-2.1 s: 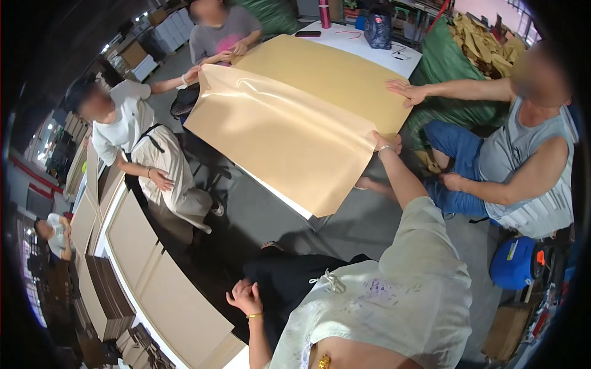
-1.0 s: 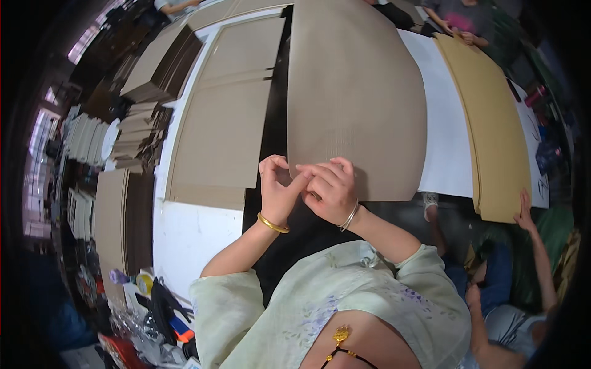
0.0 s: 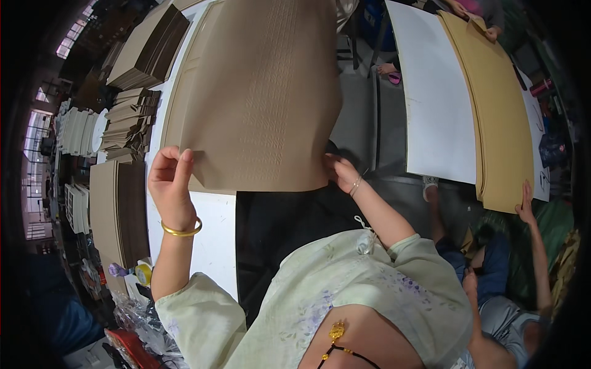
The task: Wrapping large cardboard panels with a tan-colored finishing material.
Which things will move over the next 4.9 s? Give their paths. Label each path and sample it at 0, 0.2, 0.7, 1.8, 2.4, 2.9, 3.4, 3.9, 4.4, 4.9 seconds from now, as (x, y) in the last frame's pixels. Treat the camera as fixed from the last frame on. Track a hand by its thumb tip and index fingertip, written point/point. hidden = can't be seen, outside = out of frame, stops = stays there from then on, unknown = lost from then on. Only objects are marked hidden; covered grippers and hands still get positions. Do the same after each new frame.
large glossy tan finishing sheet: (263, 92) (266, 93) (240, 104) (203, 101) (204, 104) (205, 102) (209, 103) (214, 108) (226, 111) (228, 112)
left hand: (190, 152)/(185, 155) (174, 157)/(169, 160) (168, 165)/(168, 166) (172, 164)/(164, 171) (174, 163)/(166, 171) (173, 164)/(165, 171) (172, 165)/(165, 170) stops
right hand: (326, 161)/(322, 155) (341, 160)/(336, 156) (339, 174)/(341, 176) (269, 148)/(274, 148) (270, 150)/(275, 150) (267, 152)/(273, 153) (269, 155)/(274, 156) (268, 159)/(274, 160) (281, 163)/(289, 162) (237, 117)/(227, 98)

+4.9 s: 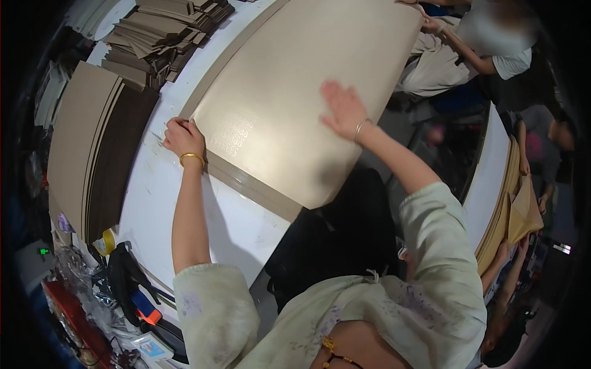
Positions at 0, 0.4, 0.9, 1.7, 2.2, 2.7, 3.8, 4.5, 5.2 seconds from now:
large glossy tan finishing sheet: (305, 97) (301, 91) (298, 93) (293, 93) (304, 86) (313, 80) (309, 74) (312, 73) (311, 69)
right hand: (323, 118)/(324, 88) (324, 70)/(329, 44) (278, 83)/(274, 59) (295, 80)/(296, 53) (302, 112)/(305, 80) (253, 100)/(262, 72) (323, 74)/(342, 57) (283, 76)/(298, 52) (289, 88)/(309, 63)

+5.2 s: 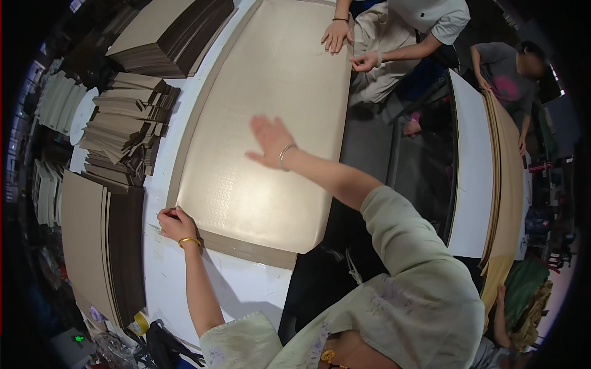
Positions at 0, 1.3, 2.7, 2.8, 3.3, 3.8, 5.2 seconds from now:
large glossy tan finishing sheet: (263, 125) (281, 109) (273, 103) (273, 103) (273, 103) (273, 103) hidden
left hand: (177, 207)/(168, 210) (178, 201)/(170, 200) (203, 261)/(181, 261) (203, 264)/(180, 264) (202, 267)/(182, 266) (201, 268)/(182, 268) (113, 298)/(96, 283)
right hand: (252, 148)/(262, 116) (371, 256)/(375, 222) (367, 220)/(374, 200) (363, 220)/(370, 198) unknown

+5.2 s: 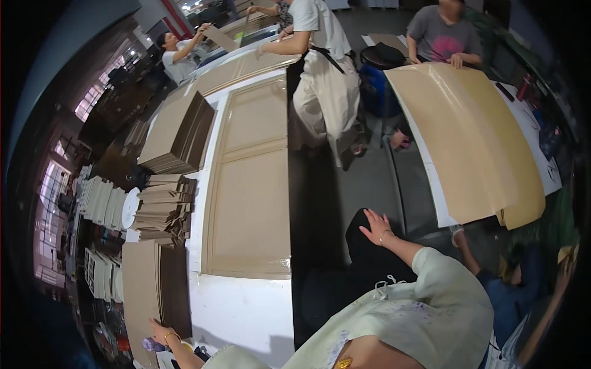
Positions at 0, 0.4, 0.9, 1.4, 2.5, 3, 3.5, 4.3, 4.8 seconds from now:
square brown cardboard panel: (140, 295) (147, 292) (144, 300) (177, 293) (345, 183) (365, 171) (281, 206) (251, 211) (255, 203)
left hand: (163, 330)/(149, 318) (187, 321)/(169, 309) (180, 323)/(168, 315) (231, 303)/(226, 295) (248, 150)/(251, 151) (294, 238)/(289, 229) (259, 258)/(266, 261) (239, 244)/(220, 241) (254, 192)/(239, 184)
right hand: (362, 228)/(367, 210) (358, 228)/(361, 208) (390, 128)/(410, 106) (256, 256)/(255, 249) (406, 196)/(399, 186) (409, 184)/(406, 175) (332, 202)/(330, 197) (297, 211)/(298, 208) (294, 215)/(296, 213)

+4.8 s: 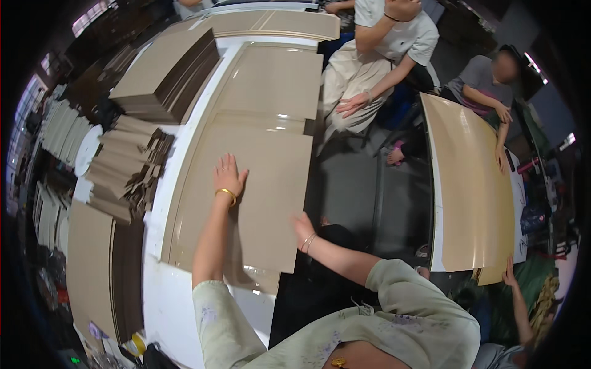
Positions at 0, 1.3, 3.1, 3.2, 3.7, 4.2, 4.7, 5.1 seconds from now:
left hand: (245, 171)/(229, 156) (269, 219)/(261, 202) unknown
right hand: (288, 214)/(289, 210) (309, 198)/(313, 192) unknown

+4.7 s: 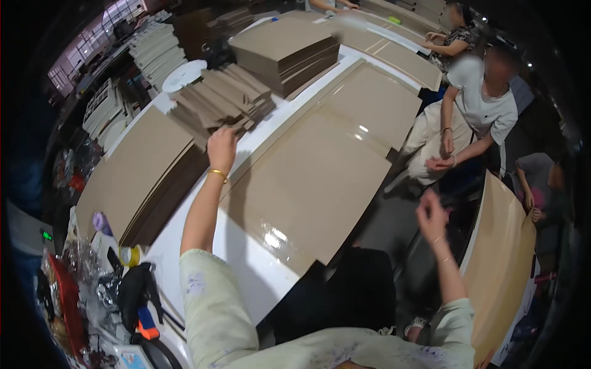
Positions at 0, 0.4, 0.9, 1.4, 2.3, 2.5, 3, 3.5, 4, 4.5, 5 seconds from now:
narrow brown cardboard strip: hidden hidden hidden hidden (206, 81) (199, 84) (168, 78) (383, 209) (424, 237) (434, 254) (461, 239)
left hand: (243, 137)/(240, 129) (239, 102)/(225, 93) (245, 99)/(236, 87) (239, 96)/(229, 91) (196, 100)/(195, 91) (195, 98)/(193, 94) (139, 106)/(137, 103) (316, 186)/(321, 186) (411, 208)/(412, 187) (429, 196)/(437, 190) (459, 228)/(467, 223)
right hand: (425, 208)/(433, 192) (415, 219)/(408, 223) (448, 236)/(439, 240) (413, 254)/(407, 256) (404, 269)/(398, 270) (404, 268)/(398, 269) (451, 219)/(464, 212) (447, 206)/(463, 180) (427, 272)/(425, 267) (430, 292)/(426, 290) (458, 292)/(453, 293)

